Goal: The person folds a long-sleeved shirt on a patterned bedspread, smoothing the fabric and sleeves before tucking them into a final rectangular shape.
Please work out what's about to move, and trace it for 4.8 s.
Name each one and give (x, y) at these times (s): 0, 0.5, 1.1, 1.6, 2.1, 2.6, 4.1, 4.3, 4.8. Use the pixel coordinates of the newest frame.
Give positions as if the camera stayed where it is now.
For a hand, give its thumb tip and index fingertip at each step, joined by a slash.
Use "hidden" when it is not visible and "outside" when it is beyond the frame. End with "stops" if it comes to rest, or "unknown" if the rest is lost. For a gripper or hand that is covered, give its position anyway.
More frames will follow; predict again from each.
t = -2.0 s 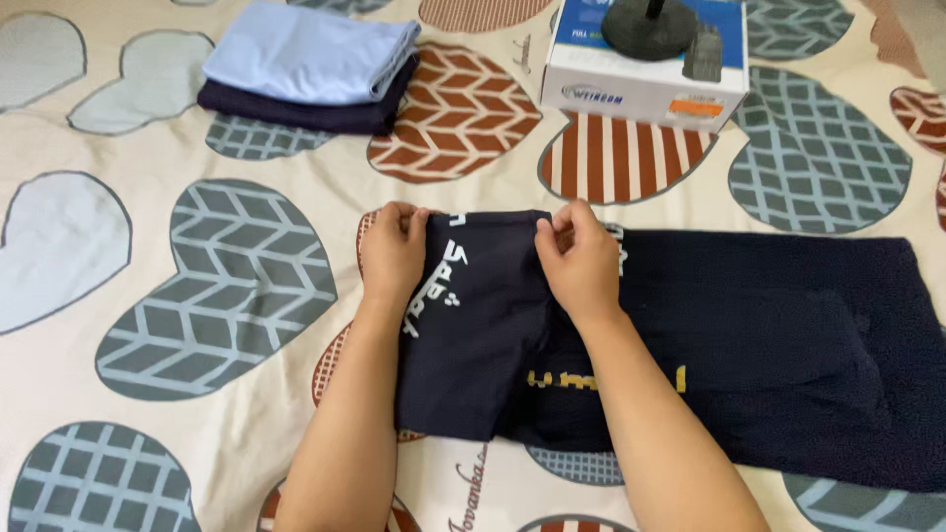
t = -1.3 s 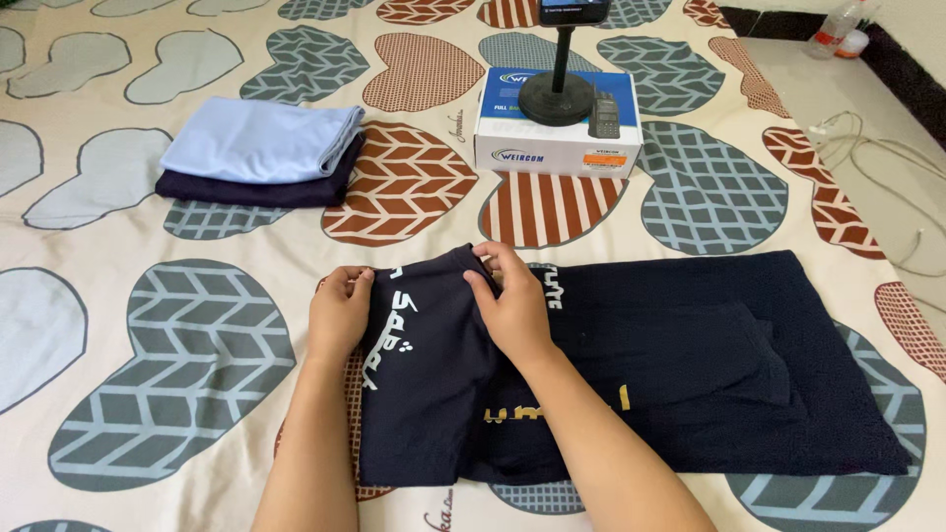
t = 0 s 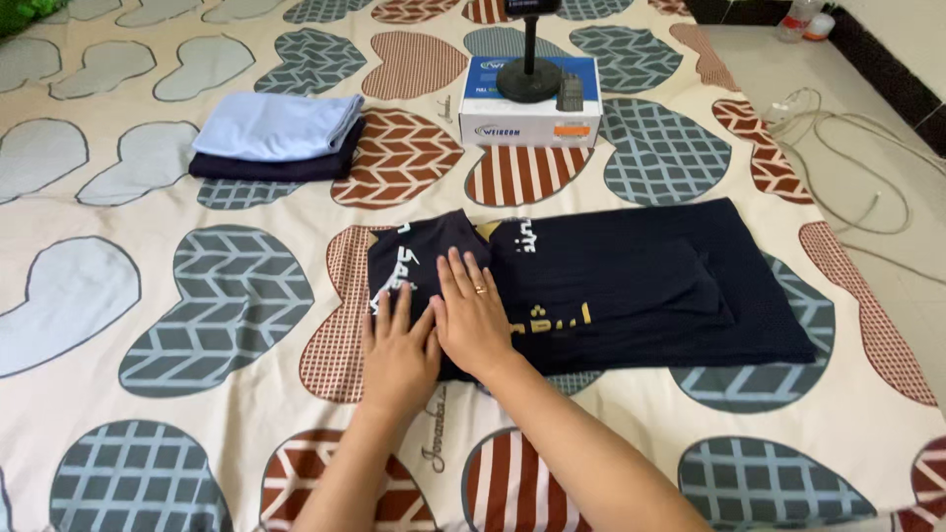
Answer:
navy printed long-sleeved shirt: (579, 293) (582, 293) (509, 319) (543, 322) (539, 308) (545, 316) stops
left hand: (436, 330)/(434, 297) (400, 294)/(391, 291) (361, 314)/(325, 266) (456, 286)/(455, 252) (470, 298)/(465, 260) (390, 256)/(384, 256) (400, 259)/(397, 262) (399, 259)/(396, 266) (393, 265)/(372, 279)
right hand: (435, 301)/(444, 261) (442, 312)/(454, 273) (400, 324)/(412, 274) (486, 294)/(489, 262) (491, 296)/(501, 252) (496, 300)/(502, 247) (459, 283)/(465, 246) stops

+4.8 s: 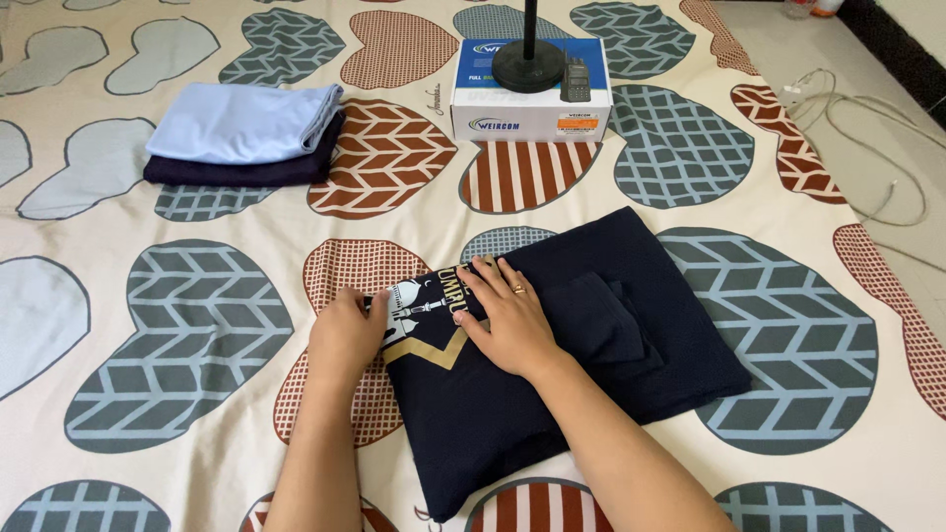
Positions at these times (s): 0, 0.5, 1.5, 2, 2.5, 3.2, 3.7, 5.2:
left hand: (382, 292)/(359, 307) (372, 281)/(350, 266) (525, 463)/(514, 395) (474, 372)/(470, 327) (443, 312)/(429, 273) (408, 296)/(398, 291) (400, 291)/(384, 284) (492, 480)/(490, 419)
right hand: (457, 315)/(463, 270) (457, 310)/(464, 263) (521, 362)/(534, 337) (523, 359)/(531, 330) (464, 310)/(479, 265) (511, 348)/(524, 306) (515, 361)/(532, 299) (540, 401)/(558, 344)

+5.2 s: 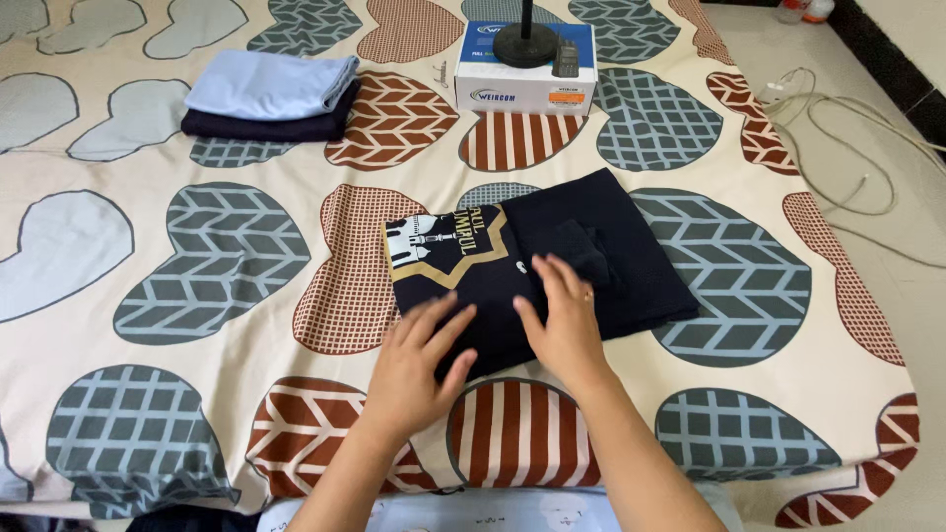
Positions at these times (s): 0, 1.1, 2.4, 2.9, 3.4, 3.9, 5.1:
navy printed long-sleeved shirt: (535, 273) (510, 299) (510, 266) (508, 257) (508, 256) (507, 253) (506, 233)
left hand: (471, 357)/(471, 310) (422, 311)/(391, 267) (445, 215)/(431, 200) (440, 204)/(415, 212) (423, 199)/(407, 204) (426, 208)/(417, 212) (433, 232)/(444, 202)
right hand: (515, 308)/(532, 261) (463, 296)/(471, 276) (587, 232)/(601, 217) (570, 217)/(592, 198) (579, 217)/(597, 203) (578, 212)/(590, 192) (566, 223)/(576, 179)

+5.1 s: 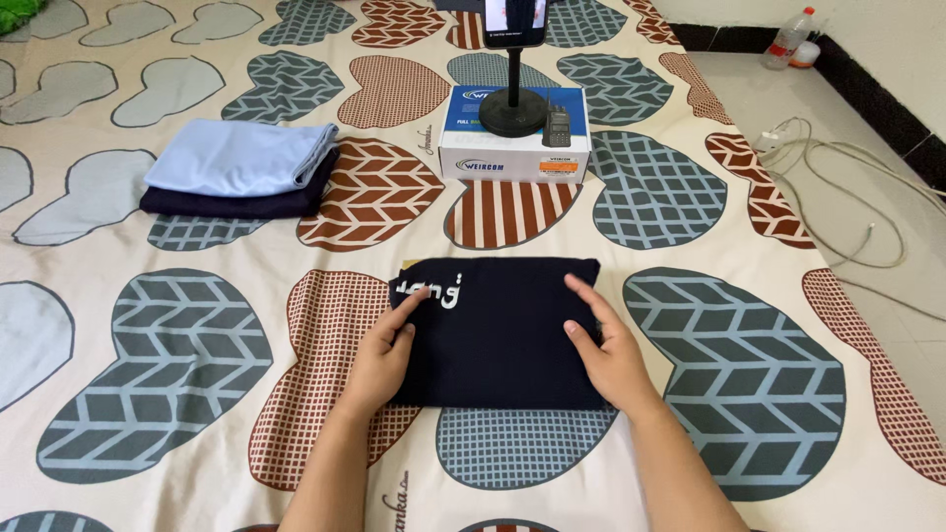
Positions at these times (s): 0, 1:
left hand: (415, 329)/(427, 293) (438, 331)/(413, 286)

